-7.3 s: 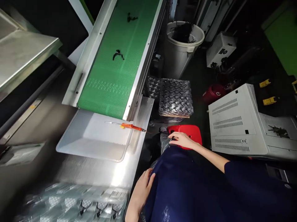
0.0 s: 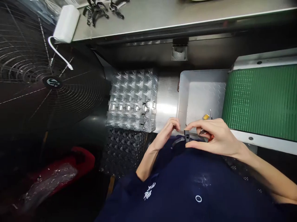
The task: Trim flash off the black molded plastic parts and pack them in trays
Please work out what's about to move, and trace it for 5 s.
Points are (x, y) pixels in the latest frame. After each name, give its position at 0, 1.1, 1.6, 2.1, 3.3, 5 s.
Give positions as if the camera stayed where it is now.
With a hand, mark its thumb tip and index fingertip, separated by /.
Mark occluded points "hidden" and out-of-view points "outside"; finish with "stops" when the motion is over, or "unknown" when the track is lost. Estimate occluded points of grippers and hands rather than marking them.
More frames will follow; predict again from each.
black Y-shaped plastic part: (187, 137) (147, 91) (149, 93) stops
black Y-shaped plastic part: hidden hidden outside outside (234, 141) (203, 130)
cream-handled utility knife: (203, 132) (228, 126) hidden hidden (254, 144) (250, 132)
left hand: (172, 128)/(181, 131) (149, 90)/(145, 89) (154, 98)/(146, 92) (174, 111)/(172, 110) (216, 144)/(235, 138) (214, 141)/(203, 117)
right hand: (183, 145)/(186, 132) (222, 124)/(218, 123) outside outside (251, 150)/(220, 128) (204, 141)/(210, 120)

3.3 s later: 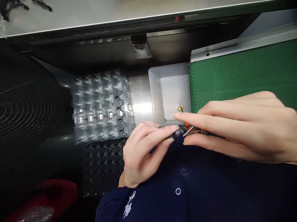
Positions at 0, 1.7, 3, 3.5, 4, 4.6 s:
black Y-shaped plastic part: (179, 132) (163, 126) (174, 133) (174, 138) (171, 138) (168, 140)
cream-handled utility knife: (191, 131) (191, 119) (193, 125) (194, 128) (197, 128) (196, 130)
left hand: (169, 138)/(179, 129) (175, 133)/(165, 112) (189, 206)/(164, 173) unknown
right hand: (187, 138)/(170, 122) (161, 138)/(164, 116) (165, 135)/(168, 120) (165, 137)/(169, 125) (166, 141)/(173, 126) (167, 145)/(175, 130)

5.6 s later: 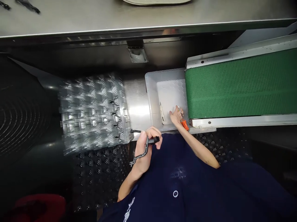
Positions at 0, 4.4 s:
black Y-shaped plastic part: (147, 142) (163, 160)
left hand: (143, 126)/(156, 146) (176, 159)/(177, 170)
right hand: (167, 108)/(172, 105) (185, 182)/(176, 187)

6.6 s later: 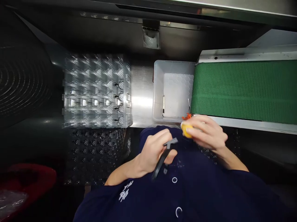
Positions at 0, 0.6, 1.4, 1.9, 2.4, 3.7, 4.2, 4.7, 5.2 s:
black Y-shaped plastic part: (166, 153) (153, 134) (155, 116) hidden hidden (159, 127) (165, 132) (167, 139) (171, 144)
small yellow finishing pad: (187, 129) (167, 122) (167, 103) stops
orange-handled screwdriver: (189, 113) (189, 113) (176, 116) hidden hidden (179, 116) hidden hidden hidden
left hand: (183, 151)/(163, 152) (154, 118)/(153, 138) (160, 109)/(157, 116) unknown
right hand: (188, 133)/(181, 133) (171, 124)/(168, 118) (174, 127)/(176, 120) unknown

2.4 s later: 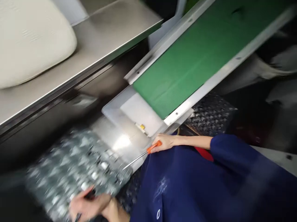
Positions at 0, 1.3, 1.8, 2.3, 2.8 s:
black Y-shaped plastic part: hidden outside outside outside (126, 220)

